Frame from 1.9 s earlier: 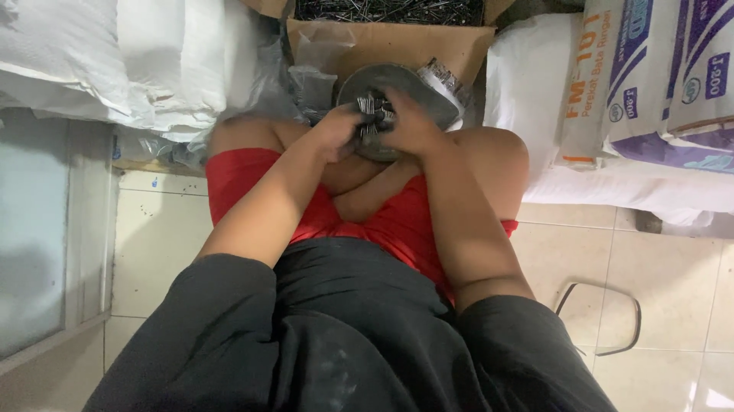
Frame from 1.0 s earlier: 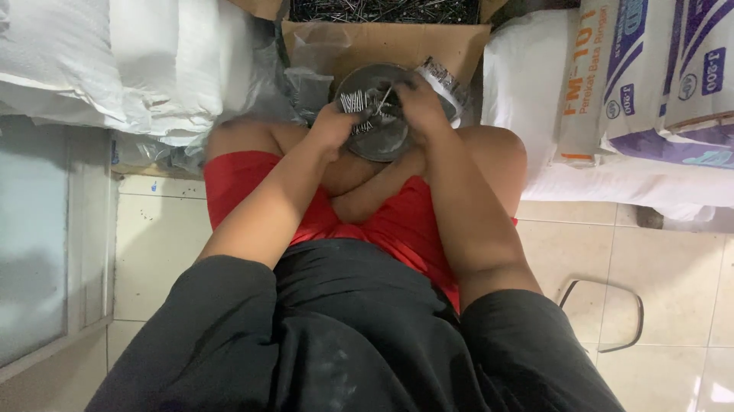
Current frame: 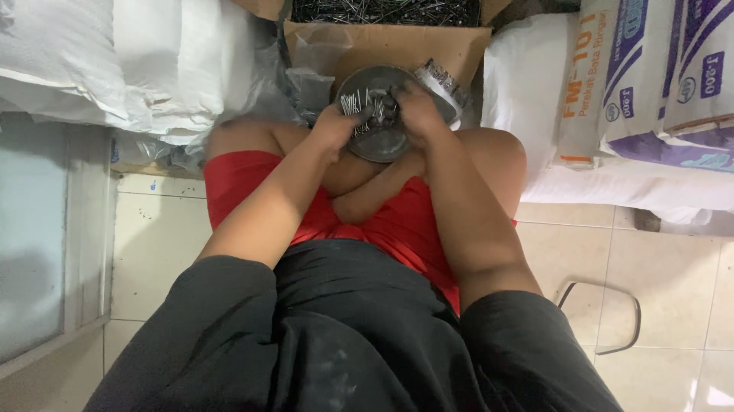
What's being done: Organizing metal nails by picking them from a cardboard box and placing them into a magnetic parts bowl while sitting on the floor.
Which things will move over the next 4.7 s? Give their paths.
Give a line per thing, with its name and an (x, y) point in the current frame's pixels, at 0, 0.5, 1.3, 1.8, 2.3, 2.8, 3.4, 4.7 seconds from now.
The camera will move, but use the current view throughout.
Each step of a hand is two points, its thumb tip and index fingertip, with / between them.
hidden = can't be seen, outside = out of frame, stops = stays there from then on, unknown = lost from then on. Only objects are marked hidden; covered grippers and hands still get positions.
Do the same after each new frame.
bunch of metal nails: (358, 112) (356, 118) (378, 113) (359, 112) (361, 96) (369, 88) (354, 86) (368, 111)
left hand: (382, 112)/(366, 107) (371, 113)/(364, 116) (381, 131)/(379, 113) (362, 118)/(356, 114) (358, 101)/(353, 100) (363, 87)/(360, 94) (358, 89)/(356, 94) (392, 114)/(378, 121)
right hand: (394, 89)/(397, 87) (391, 84)/(393, 84) (405, 77)/(397, 86) (398, 102)/(394, 97) (391, 91)/(401, 81) (382, 108)/(395, 92) (391, 92)/(400, 79) (379, 102)/(387, 94)

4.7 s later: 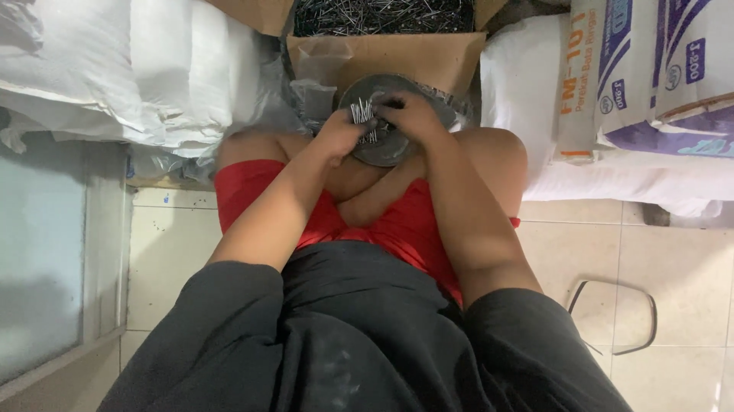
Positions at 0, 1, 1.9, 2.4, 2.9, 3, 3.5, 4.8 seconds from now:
bunch of metal nails: (365, 119) (352, 119) (354, 120) (342, 110) (345, 117) (348, 116) (357, 111) (334, 121)
left hand: (387, 121)/(374, 129) (376, 114)/(363, 116) (365, 118)/(361, 119) (345, 107)/(355, 107) (351, 119)/(347, 123) (355, 121)/(348, 121) (359, 114)/(353, 119) (341, 120)/(350, 124)
right hand: (375, 110)/(382, 102) (391, 93)/(392, 90) (371, 106)/(377, 99) (386, 87)/(385, 78) (402, 76)/(394, 88) (398, 96)/(398, 105) (381, 114)/(391, 104) (404, 110)/(404, 100)

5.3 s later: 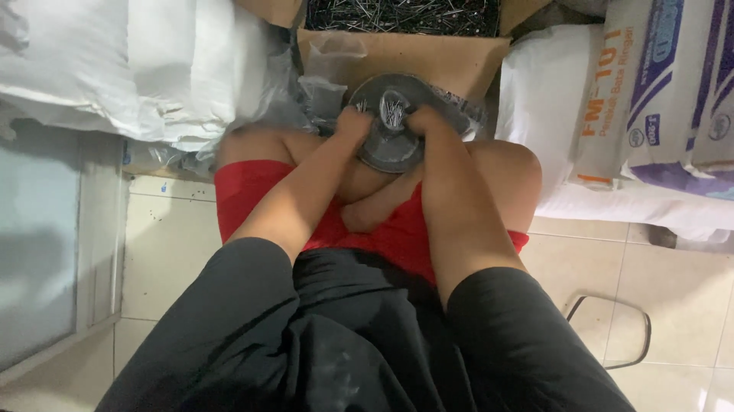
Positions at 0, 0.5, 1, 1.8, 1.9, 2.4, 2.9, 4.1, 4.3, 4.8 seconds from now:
bunch of metal nails: (361, 109) (372, 109) (377, 112) (377, 122) (383, 124) (381, 123) (378, 123) (367, 120) stops
left hand: (367, 112)/(361, 118) (373, 110)/(369, 114) (381, 112)/(380, 118) (379, 118)/(389, 117) (389, 129)/(393, 121) (384, 126)/(391, 121) (389, 133)/(381, 131) (384, 120)/(383, 117) (375, 119)/(377, 112) (374, 113)/(379, 111)
right hand: (411, 110)/(414, 109) (411, 102)/(414, 103) (406, 107)/(413, 112) (408, 136)/(417, 90) (399, 150)/(414, 95) (381, 148)/(400, 94) (384, 118)/(402, 102) (408, 98)/(417, 79) (415, 96)/(403, 84) (418, 97)/(414, 85)

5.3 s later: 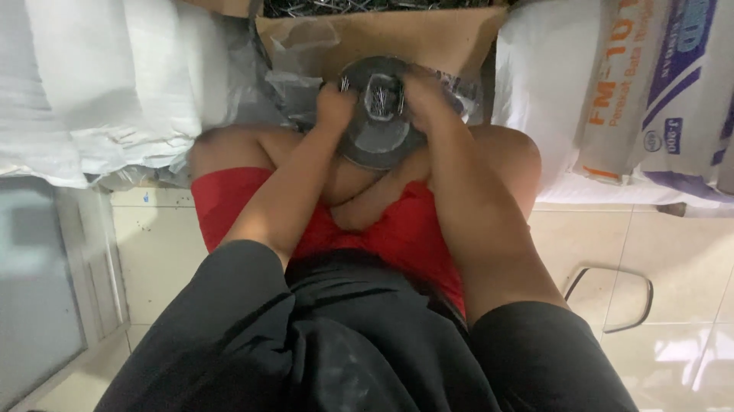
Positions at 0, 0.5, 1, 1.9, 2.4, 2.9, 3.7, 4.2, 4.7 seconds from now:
bunch of metal nails: (344, 87) (354, 87) (355, 98) (355, 98) (371, 109) (372, 111) (361, 113) (352, 104) (345, 113)
left hand: (351, 89)/(343, 87) (362, 94)/(353, 89) (362, 100)/(356, 100) (355, 105)/(357, 96) (383, 108)/(382, 98) (383, 118)/(381, 109) (377, 115)/(367, 105) (374, 99)/(363, 95) (347, 96)/(359, 106)
right hand: (406, 73)/(398, 72) (408, 69)/(402, 69) (396, 84)/(401, 66) (383, 90)/(397, 62) (374, 135)/(381, 86) (381, 105)/(393, 90) (380, 101)/(384, 88) (398, 78)/(399, 66) (436, 38)/(419, 57)

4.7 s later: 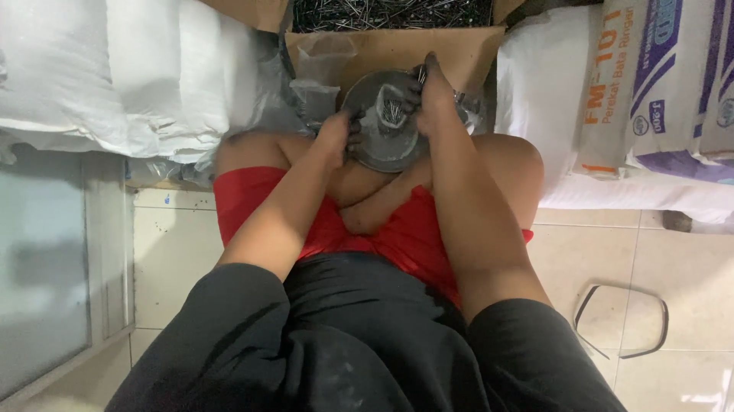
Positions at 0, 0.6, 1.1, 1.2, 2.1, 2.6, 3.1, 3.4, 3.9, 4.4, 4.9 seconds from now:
bunch of metal nails: (351, 124) (369, 125) (364, 118) (367, 114) (364, 108) (356, 117) (371, 126) (370, 132) (355, 125) (363, 120) (354, 123)
left hand: (353, 108)/(364, 118) (378, 132)/(379, 131) (368, 118)/(362, 125) (371, 117)/(365, 125) (370, 108)/(364, 109) (354, 120)/(359, 114) (373, 129)/(370, 135) (375, 136)/(371, 142) (354, 121)/(355, 125) (370, 128)/(371, 121) (360, 120)/(365, 118)
right hand: (433, 56)/(418, 73) (397, 85)/(387, 88) (395, 113)/(409, 100) (393, 107)/(406, 94) (397, 113)/(408, 97) (393, 95)/(404, 83) (381, 117)/(388, 108) (388, 112)/(391, 108) (418, 83)/(418, 76) (382, 108)/(383, 102) (410, 85)/(404, 77)

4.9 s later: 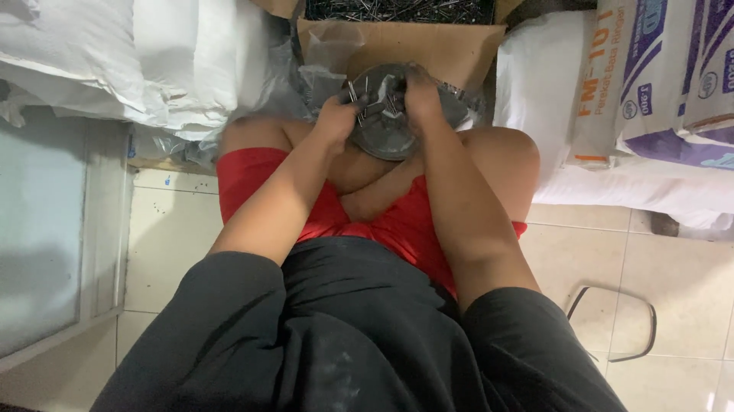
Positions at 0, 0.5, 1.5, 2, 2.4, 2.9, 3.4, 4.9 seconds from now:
bunch of metal nails: (356, 103) (351, 96) (377, 103) (376, 108) (376, 105) (374, 106) (334, 128) (357, 107)
left hand: (362, 101)/(367, 99) (360, 101)/(366, 98) (384, 118)/(377, 97) (371, 118)/(367, 117) (375, 114)/(369, 116) (373, 112)/(367, 111) (344, 110)/(342, 119) (363, 110)/(371, 103)
right hand: (411, 71)/(405, 64) (395, 71)/(394, 72) (403, 54)/(390, 61) (395, 113)/(420, 92) (403, 104)/(400, 108) (394, 114)/(409, 97) (377, 133)/(380, 133) (400, 98)/(413, 89)

